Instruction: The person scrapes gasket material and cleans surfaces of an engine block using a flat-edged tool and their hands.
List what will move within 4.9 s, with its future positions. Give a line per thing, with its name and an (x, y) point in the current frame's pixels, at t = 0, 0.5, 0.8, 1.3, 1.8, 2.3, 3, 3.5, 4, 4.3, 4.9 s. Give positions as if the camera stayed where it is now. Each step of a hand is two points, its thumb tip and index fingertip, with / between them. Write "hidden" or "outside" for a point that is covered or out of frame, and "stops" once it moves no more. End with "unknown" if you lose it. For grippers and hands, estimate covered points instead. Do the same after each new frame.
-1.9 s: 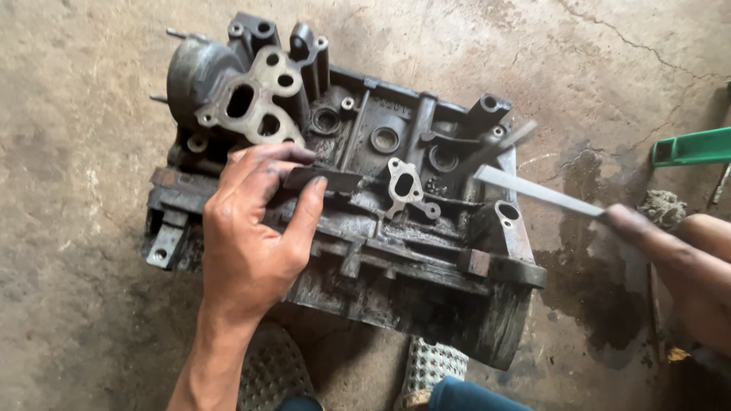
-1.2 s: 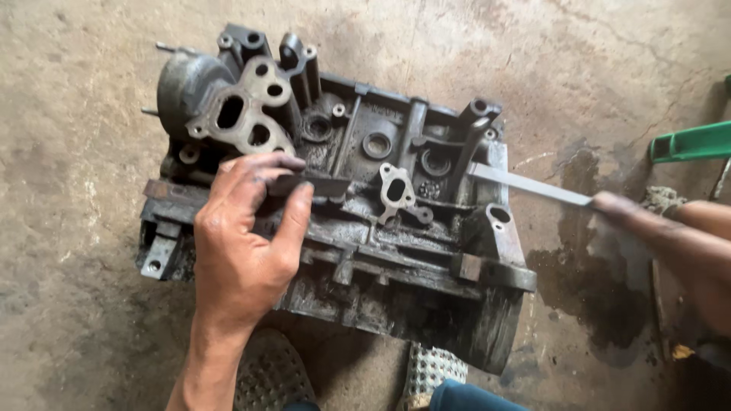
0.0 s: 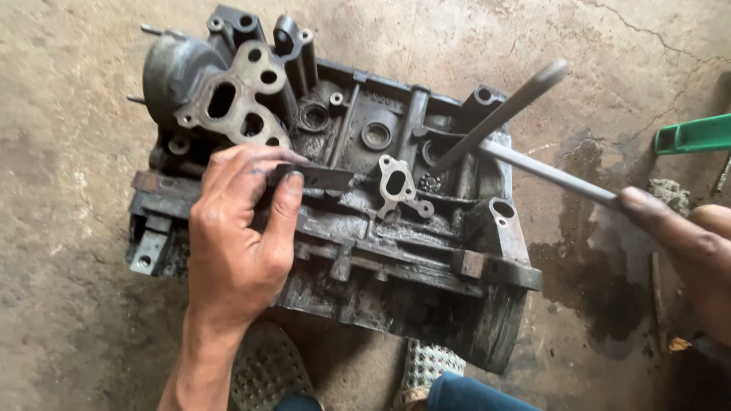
dark flat scraper blade: (315, 178) (316, 178) (346, 182) (352, 188) (354, 188) (354, 187) (351, 181) (355, 201) (342, 247) (338, 258) (316, 207)
long metal T-shaped tool: (546, 172) (557, 146) (511, 189) (499, 213) (492, 210) (502, 214) (516, 199) (529, 203) (518, 224) (528, 213) (526, 204)
left hand: (296, 176)/(294, 164) (295, 180)/(293, 166) (334, 184)/(334, 170) (345, 194)/(341, 184) (349, 194)/(346, 185) (350, 193)/(347, 183) (347, 192)/(344, 179) (350, 208)/(345, 195) (327, 240)/(322, 242) (328, 258)/(316, 252) (307, 206)/(288, 206)
right hand: (646, 256)/(602, 225) (618, 226)/(613, 216) (607, 236)/(584, 209) (607, 281)/(573, 235) (591, 275)/(572, 246) (606, 276)/(572, 232) (633, 254)/(597, 218) (604, 235)/(601, 243) (584, 252)/(585, 243) (575, 246)/(578, 232) (568, 236)/(578, 209)

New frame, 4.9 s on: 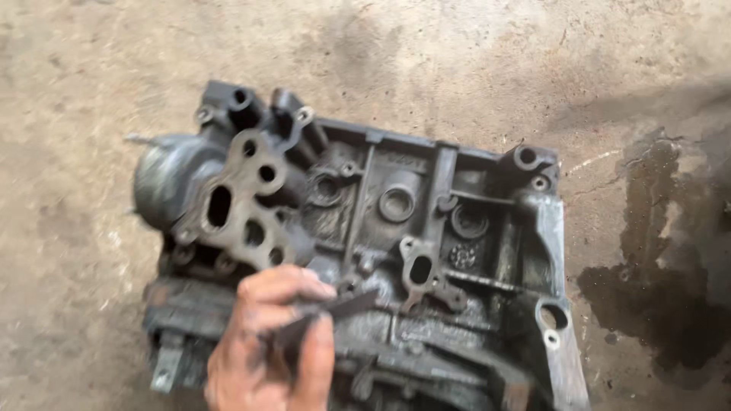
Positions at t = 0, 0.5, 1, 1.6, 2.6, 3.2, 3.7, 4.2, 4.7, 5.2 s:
dark flat scraper blade: (331, 313) (335, 255) (362, 203) (371, 215) (364, 205) (346, 185) (351, 210) (355, 211) (429, 187) (429, 189)
left hand: (322, 310)/(301, 318) (347, 272)/(342, 247) (376, 215)/(352, 190) (379, 242)/(360, 206) (371, 223)/(346, 193) (345, 202)/(324, 184) (350, 230)/(334, 220) (372, 266)/(360, 260) (342, 258)/(306, 225) (330, 262)/(310, 234)
right hand: (635, 274)/(648, 236) (551, 291)/(564, 256) (494, 225)/(479, 153) (400, 242)/(389, 213) (380, 227)/(372, 210) (373, 218)/(375, 200) (373, 244)/(374, 228) (400, 249)/(398, 231) (445, 203)/(427, 195) (421, 236)/(444, 226)

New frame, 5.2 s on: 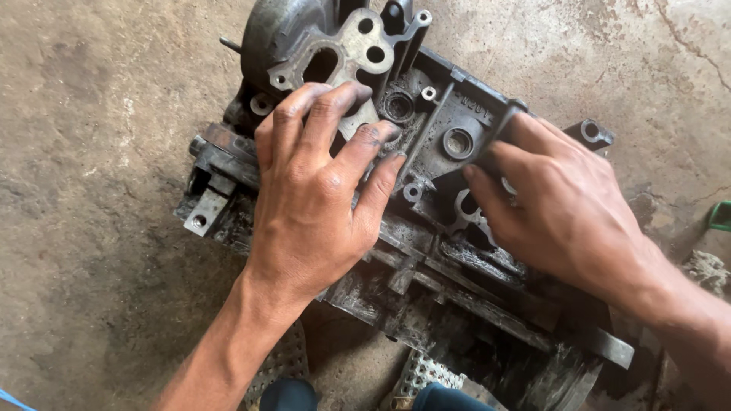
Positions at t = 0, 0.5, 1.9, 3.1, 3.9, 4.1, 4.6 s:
dark flat scraper blade: (493, 142) (460, 140) (452, 131) (467, 154) (506, 138) (472, 156) (456, 156)
right hand: (473, 182)/(491, 183) (447, 160)/(475, 169) (435, 151)/(473, 162) (454, 167)/(495, 185) (477, 148)/(492, 176) (462, 158)/(503, 188) (443, 159)/(464, 172)

